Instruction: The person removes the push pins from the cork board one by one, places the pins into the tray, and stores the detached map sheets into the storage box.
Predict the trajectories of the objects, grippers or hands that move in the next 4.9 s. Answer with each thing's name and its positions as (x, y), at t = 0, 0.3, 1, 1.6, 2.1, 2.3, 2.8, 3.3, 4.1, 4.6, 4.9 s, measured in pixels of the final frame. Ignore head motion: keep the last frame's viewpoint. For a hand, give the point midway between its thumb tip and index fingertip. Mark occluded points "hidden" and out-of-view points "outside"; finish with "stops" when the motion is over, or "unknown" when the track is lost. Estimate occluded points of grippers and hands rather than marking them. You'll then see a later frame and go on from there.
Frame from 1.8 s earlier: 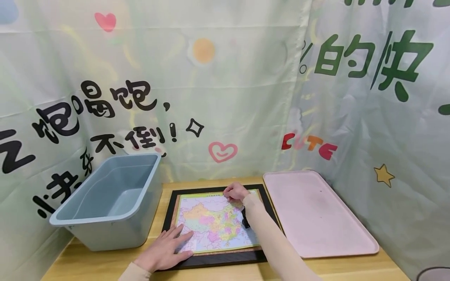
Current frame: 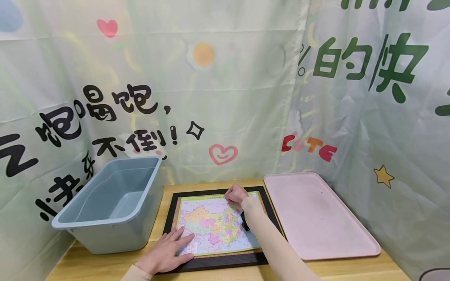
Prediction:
small push pin: (226, 197) (226, 198) (225, 197) (225, 196) (225, 193) (224, 193) (227, 192) (233, 191) (251, 190) (264, 189) (271, 192)
right hand: (228, 200) (229, 201) (229, 200) (228, 196) (228, 193) (228, 192) (230, 189) (236, 190) (254, 189) (267, 188) (276, 190)

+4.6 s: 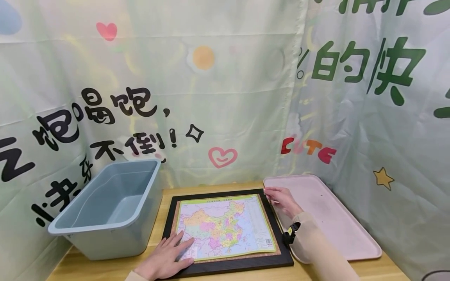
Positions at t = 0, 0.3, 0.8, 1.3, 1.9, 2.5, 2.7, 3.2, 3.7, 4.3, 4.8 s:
small push pin: (264, 192) (271, 194) (281, 197) (284, 200) (286, 202) (286, 202) (286, 202) hidden hidden hidden hidden
right hand: (267, 191) (276, 192) (286, 196) (289, 198) (291, 200) (291, 201) (291, 201) (289, 197) (280, 199) (270, 203) (264, 209)

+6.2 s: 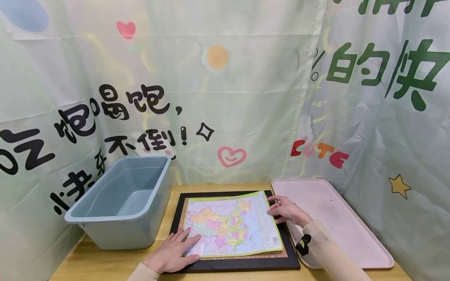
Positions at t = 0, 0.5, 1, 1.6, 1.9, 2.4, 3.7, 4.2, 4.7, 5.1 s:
colorful map sheet with green border: (231, 225) (230, 224) (230, 224) (230, 215) (229, 213) (226, 203) (203, 179) (193, 169) (184, 167) (180, 170)
left hand: (203, 248) (204, 248) (204, 248) (203, 241) (199, 237) (192, 230) (152, 209) (151, 215) (167, 229) (181, 240)
right hand: (271, 207) (272, 210) (270, 209) (272, 202) (272, 200) (271, 196) (253, 176) (244, 167) (232, 162) (224, 160)

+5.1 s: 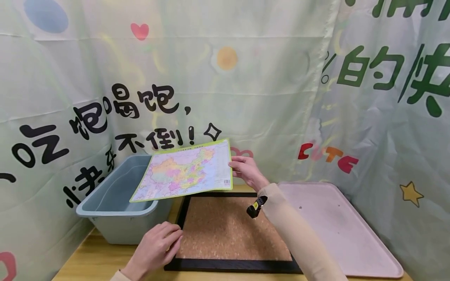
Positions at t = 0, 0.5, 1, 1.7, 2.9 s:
colorful map sheet with green border: (187, 169) (182, 172) (178, 173) (169, 176) (157, 186)
left hand: (186, 238) (193, 252) (198, 255) (198, 264) (199, 264)
right hand: (231, 160) (225, 158) (221, 156) (210, 159) (202, 162)

